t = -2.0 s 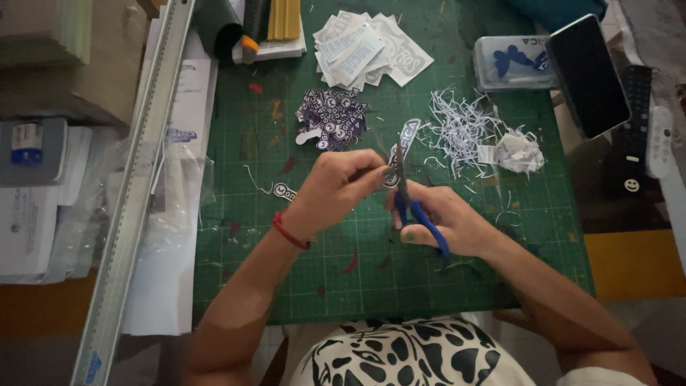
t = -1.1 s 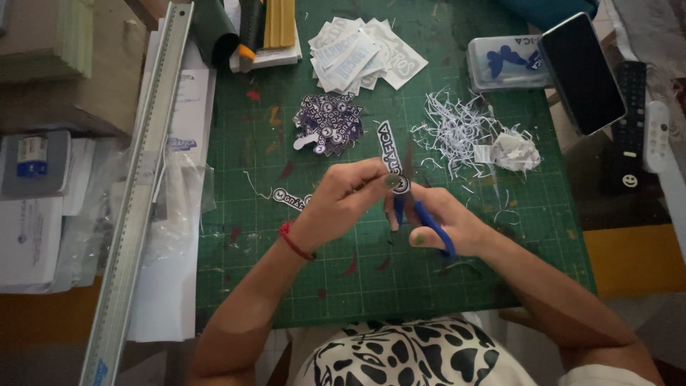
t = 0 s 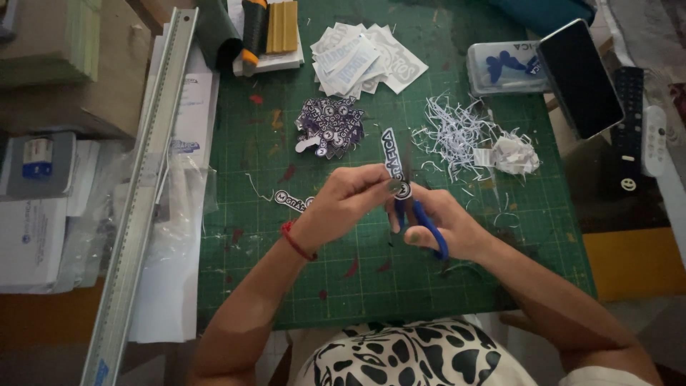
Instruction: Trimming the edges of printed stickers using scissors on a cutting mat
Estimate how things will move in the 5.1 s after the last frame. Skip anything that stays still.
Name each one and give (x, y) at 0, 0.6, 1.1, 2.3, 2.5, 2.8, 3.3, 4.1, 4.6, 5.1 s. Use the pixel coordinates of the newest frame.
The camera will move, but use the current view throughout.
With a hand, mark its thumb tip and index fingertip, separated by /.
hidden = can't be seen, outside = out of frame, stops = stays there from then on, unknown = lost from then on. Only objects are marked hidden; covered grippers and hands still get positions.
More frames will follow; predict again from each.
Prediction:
black and white GRAFICA sticker: (393, 163) (396, 166) (398, 167) (396, 181) (395, 181) (396, 179) (384, 175) (380, 187) (394, 183) (404, 181)
left hand: (391, 186)/(398, 202) (397, 189)/(403, 205) (398, 192)/(403, 204) (382, 172)/(388, 178) (382, 171)/(388, 177) (381, 171)/(388, 177) (376, 166)/(384, 172) (378, 176)/(382, 181) (384, 177)/(388, 182) (389, 178)/(395, 188)
right hand: (403, 240)/(386, 217) (402, 238)/(391, 219) (402, 235)/(392, 219) (391, 238)/(385, 217) (393, 237)/(387, 222) (394, 237)/(389, 221) (389, 235)/(391, 223) (390, 242)/(383, 222) (392, 230)/(384, 212) (392, 226)/(384, 216)

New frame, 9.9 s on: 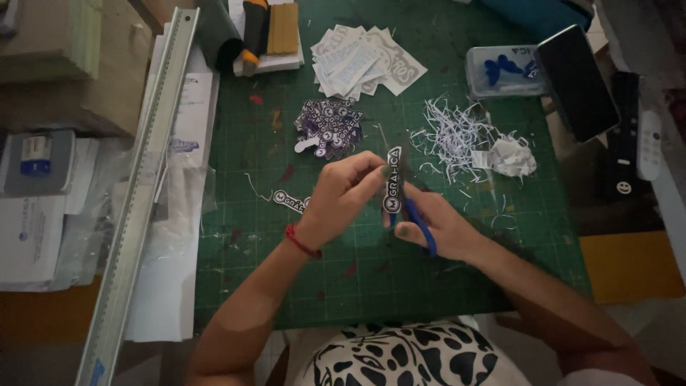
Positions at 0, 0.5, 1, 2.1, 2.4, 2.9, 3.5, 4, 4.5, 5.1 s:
right hand: (392, 230)/(382, 205) (389, 230)/(378, 191) (390, 230)/(382, 213) (391, 230)/(380, 209) (392, 228)/(384, 214) (391, 229)/(385, 217) (393, 227)/(381, 210) (394, 234)/(384, 211) (397, 234)/(386, 213) (399, 233)/(391, 214)

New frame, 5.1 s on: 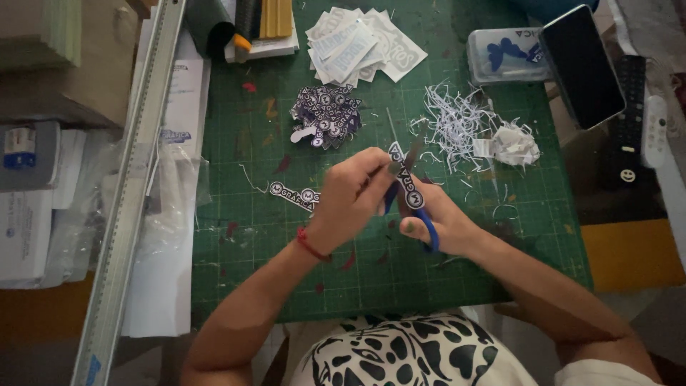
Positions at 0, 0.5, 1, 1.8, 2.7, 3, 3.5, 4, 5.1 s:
blue-handled scissors: (404, 197) (407, 197) (408, 196) (409, 195) (412, 186) (410, 183) (413, 183) (409, 184) (400, 191)
black and white GRAFICA sticker: (404, 176) (400, 177) (399, 182) (401, 185) (384, 167) (383, 160) (387, 162) (363, 148) (364, 159)
left hand: (387, 167)/(396, 173) (387, 168)/(391, 184) (390, 171)/(395, 190) (395, 177)/(392, 197) (376, 158)/(384, 162) (372, 157)/(380, 152) (373, 159)/(390, 141) (349, 143)/(373, 131) (382, 154)/(384, 158)
right hand: (399, 226)/(390, 206) (396, 229)/(387, 213) (398, 229)/(382, 206) (400, 232)/(386, 206) (400, 213)/(390, 197) (398, 211)/(389, 195) (402, 207)/(388, 192) (398, 206)/(398, 203) (388, 226)/(387, 209)

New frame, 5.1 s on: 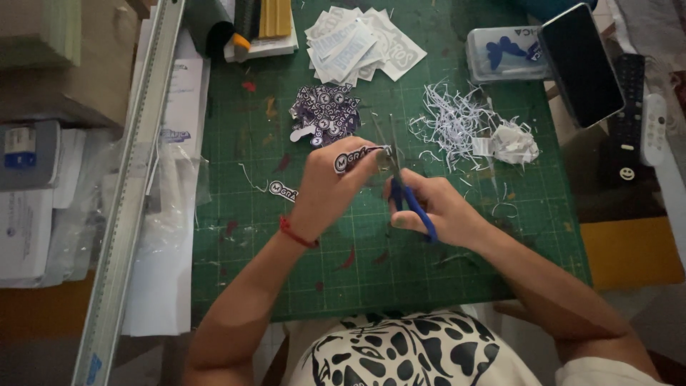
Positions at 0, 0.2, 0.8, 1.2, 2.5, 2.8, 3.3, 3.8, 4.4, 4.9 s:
blue-handled scissors: (400, 189) (399, 188) (400, 189) (401, 187) (437, 165) (432, 168) (402, 186) (397, 193) stops
black and white GRAFICA sticker: (363, 157) (363, 158) (364, 160) (363, 160) (397, 165) (412, 157) (376, 117) (390, 128) (387, 130) (409, 132)
left hand: (381, 152)/(383, 155) (382, 153)/(384, 158) (381, 156)/(386, 163) (383, 158)/(390, 160) (396, 182)/(397, 186) (398, 178)/(404, 179) (368, 148)/(372, 152) (379, 155)/(381, 161) (383, 156)/(385, 164) (376, 150)/(379, 159)
right hand: (388, 223)/(386, 206) (389, 223)/(385, 205) (392, 223)/(381, 202) (391, 222)/(384, 206) (414, 181)/(414, 182) (406, 185)/(410, 190) (383, 217)/(383, 193) (385, 230)/(380, 205) (388, 226)/(380, 204) (388, 229)/(386, 213)

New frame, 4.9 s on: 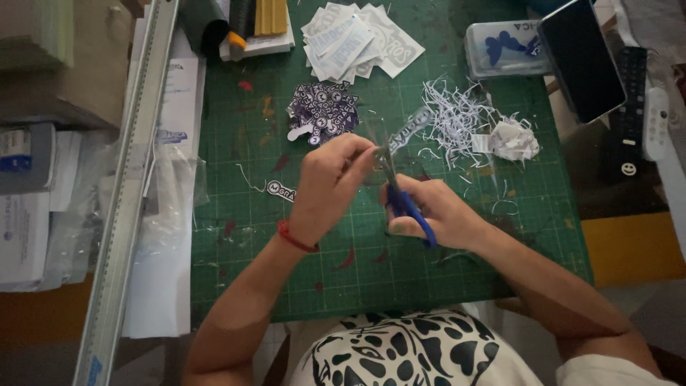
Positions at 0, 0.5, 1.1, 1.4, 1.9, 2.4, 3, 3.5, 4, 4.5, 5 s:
black and white GRAFICA sticker: (407, 131) (409, 137) (410, 137) (394, 132) (381, 140) (380, 144) (378, 144) (380, 148) (376, 147) (380, 143) (382, 147)
left hand: (374, 149)/(378, 158) (380, 152)/(380, 159) (381, 154)/(384, 164) (387, 158)/(386, 166) (387, 173)/(394, 178) (388, 170)/(397, 175) (377, 172)/(380, 179) (387, 176)/(391, 190) (381, 178)/(382, 188) (373, 159)/(378, 163) (377, 155)/(381, 159)

